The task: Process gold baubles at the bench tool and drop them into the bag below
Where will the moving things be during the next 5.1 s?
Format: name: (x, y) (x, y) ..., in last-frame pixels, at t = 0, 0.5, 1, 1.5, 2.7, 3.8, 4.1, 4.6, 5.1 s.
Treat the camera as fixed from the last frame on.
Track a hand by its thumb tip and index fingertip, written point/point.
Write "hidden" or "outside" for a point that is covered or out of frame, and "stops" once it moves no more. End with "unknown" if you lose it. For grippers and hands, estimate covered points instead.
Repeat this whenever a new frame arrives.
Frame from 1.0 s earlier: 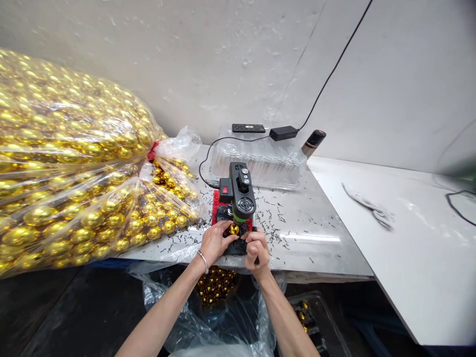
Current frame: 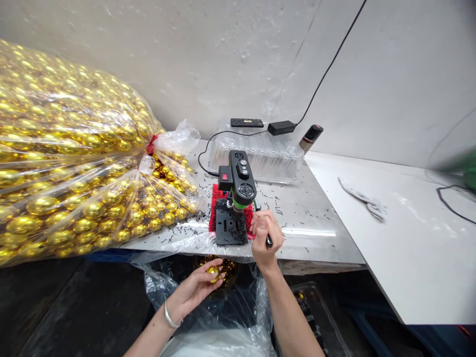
black drill press lever: (266, 235) (265, 234) (265, 237) (264, 237) (272, 226) (264, 235) (263, 235) (267, 234) (271, 229)
gold bauble: (213, 274) (225, 217) (231, 218) (233, 221) (228, 224) hidden hidden hidden hidden
gold bauble: hidden hidden hidden hidden hidden hidden hidden (220, 218) (231, 222)
left hand: (219, 273)/(221, 261) (229, 219)/(226, 211) (233, 222)/(231, 212) (234, 226)/(233, 216) (232, 232)/(230, 220) (197, 184)/(195, 191) (183, 179)/(183, 180) (221, 216)/(220, 214) (234, 226)/(232, 217)

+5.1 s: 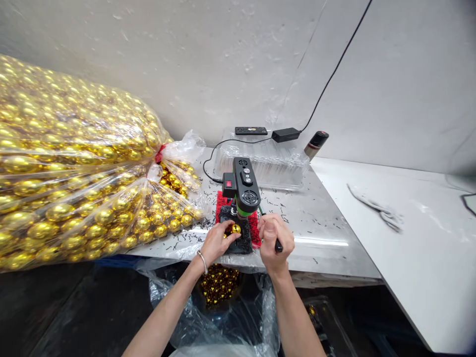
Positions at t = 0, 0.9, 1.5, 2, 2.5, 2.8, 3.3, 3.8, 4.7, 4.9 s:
black drill press lever: (274, 239) (261, 250) (274, 240) (271, 243) (270, 245) (269, 244) (269, 245) (265, 249) (275, 238) (272, 243)
gold bauble: (236, 230) (237, 229) (232, 244) hidden hidden hidden hidden hidden hidden hidden
gold bauble: hidden hidden hidden (216, 288) (219, 235) (223, 228) (233, 228) (237, 229) (236, 228) (233, 266)
left hand: (238, 234)/(237, 225) (239, 232)/(236, 224) (236, 247)/(231, 238) (220, 287)/(224, 271) (214, 226)/(222, 224) (225, 225)/(223, 221) (237, 231)/(235, 221) (241, 233)/(239, 223) (241, 233)/(238, 221) (237, 272)/(236, 253)
right hand: (268, 225)/(261, 240) (259, 245)/(251, 249) (267, 223)/(260, 238) (265, 228)/(258, 242) (264, 231)/(257, 245) (264, 232)/(256, 246) (263, 233)/(256, 247) (259, 240)/(252, 249) (269, 224)/(260, 237) (267, 227)/(259, 242)

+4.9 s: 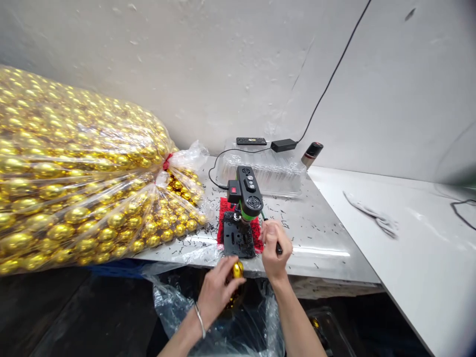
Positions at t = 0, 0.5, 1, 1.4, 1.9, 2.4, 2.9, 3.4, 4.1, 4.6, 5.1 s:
black drill press lever: (275, 243) (272, 246) (271, 246) (272, 246) (271, 246) (271, 247) (271, 248) (265, 251) (274, 245) stops
gold bauble: hidden hidden hidden hidden (201, 219) (234, 232) (239, 234) (239, 234) (239, 272) hidden hidden
gold bauble: hidden hidden hidden hidden (190, 233) hidden hidden hidden hidden (224, 279) (231, 229)
left hand: (241, 276)/(239, 257) (200, 216)/(204, 213) unknown
right hand: (270, 228)/(264, 243) (267, 232)/(260, 245) (267, 234)/(260, 247) (267, 234)/(259, 246) (267, 235)/(259, 247) (266, 236)/(259, 248) (266, 237)/(259, 250) (264, 247)/(255, 252) (269, 231)/(263, 246) (267, 234)/(260, 247) (266, 235)/(260, 249)

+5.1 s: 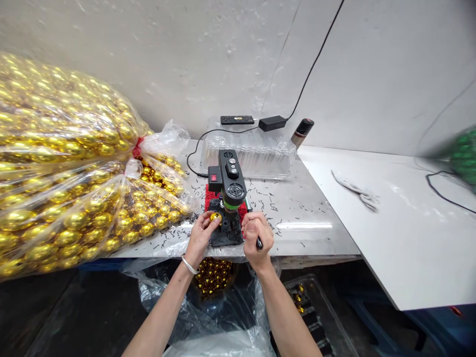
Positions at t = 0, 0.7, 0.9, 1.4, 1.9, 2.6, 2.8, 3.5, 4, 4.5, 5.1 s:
gold bauble: (216, 218) (227, 221) (226, 222) (227, 221) (224, 278) hidden hidden hidden hidden hidden hidden
gold bauble: hidden hidden hidden hidden hidden hidden hidden (207, 223) (213, 221) (212, 218) (223, 221)
gold bauble: hidden hidden hidden hidden hidden hidden hidden (195, 239) (203, 236) (205, 235) hidden
left hand: (221, 219)/(214, 213) (230, 226)/(228, 216) (230, 226)/(228, 216) (231, 226)/(228, 216) (229, 287)/(227, 267) (194, 187)/(188, 188) (187, 185)/(181, 183) (205, 220)/(208, 216) (216, 217)/(215, 213) (219, 217)/(212, 213) (226, 225)/(224, 214)
right hand: (250, 224)/(244, 239) (249, 228)/(243, 239) (248, 233)/(240, 241) (249, 232)/(241, 241) (253, 220)/(246, 234) (251, 223)/(243, 236) (251, 224)/(243, 237) (250, 224)/(243, 238) (253, 213)/(249, 231) (253, 215)/(249, 232) (253, 218)/(247, 234)

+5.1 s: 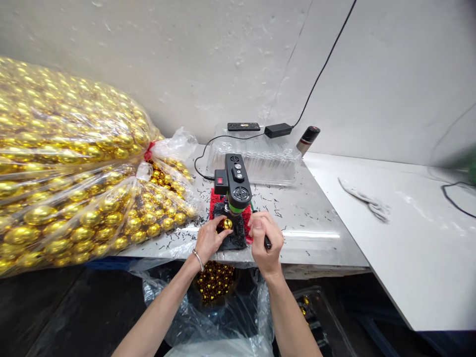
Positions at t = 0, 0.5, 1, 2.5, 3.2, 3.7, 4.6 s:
black drill press lever: (264, 237) (263, 236) (263, 238) (254, 246) (262, 239) stops
gold bauble: (227, 225) (225, 223) (227, 224) (230, 227) (229, 267) hidden hidden
gold bauble: hidden hidden hidden hidden hidden (213, 270) (218, 226)
left hand: (230, 229)/(228, 218) (228, 228)/(227, 217) (230, 230)/(229, 218) (230, 232)/(230, 221) (234, 272)/(232, 265) (219, 273)/(220, 259) (220, 227)/(218, 222)
right hand: (257, 222)/(251, 238) (256, 224)/(250, 238) (256, 225)/(247, 236) (252, 242)/(243, 246) (255, 225)/(250, 239) stops

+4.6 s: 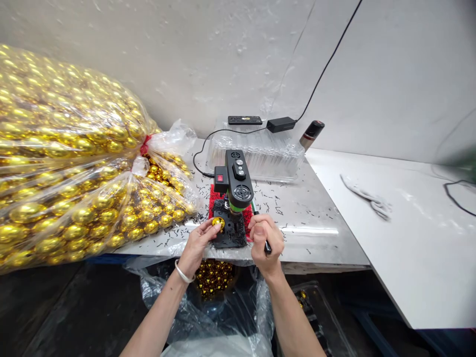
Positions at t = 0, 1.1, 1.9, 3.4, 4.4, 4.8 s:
black drill press lever: (264, 240) (263, 224) (263, 224) (258, 243) (265, 240) (262, 241)
gold bauble: (218, 224) hidden (232, 248) (230, 222) (227, 273) hidden
left hand: (220, 225)/(218, 220) (199, 257)/(198, 258) (233, 249)/(236, 241) (235, 228)/(232, 218) (234, 289)/(233, 260) (180, 195)/(184, 199)
right hand: (258, 226)/(252, 242) (304, 205)/(300, 204) (237, 250)/(232, 236) (253, 234)/(245, 240) (258, 225)/(252, 242) (257, 226)/(252, 241)

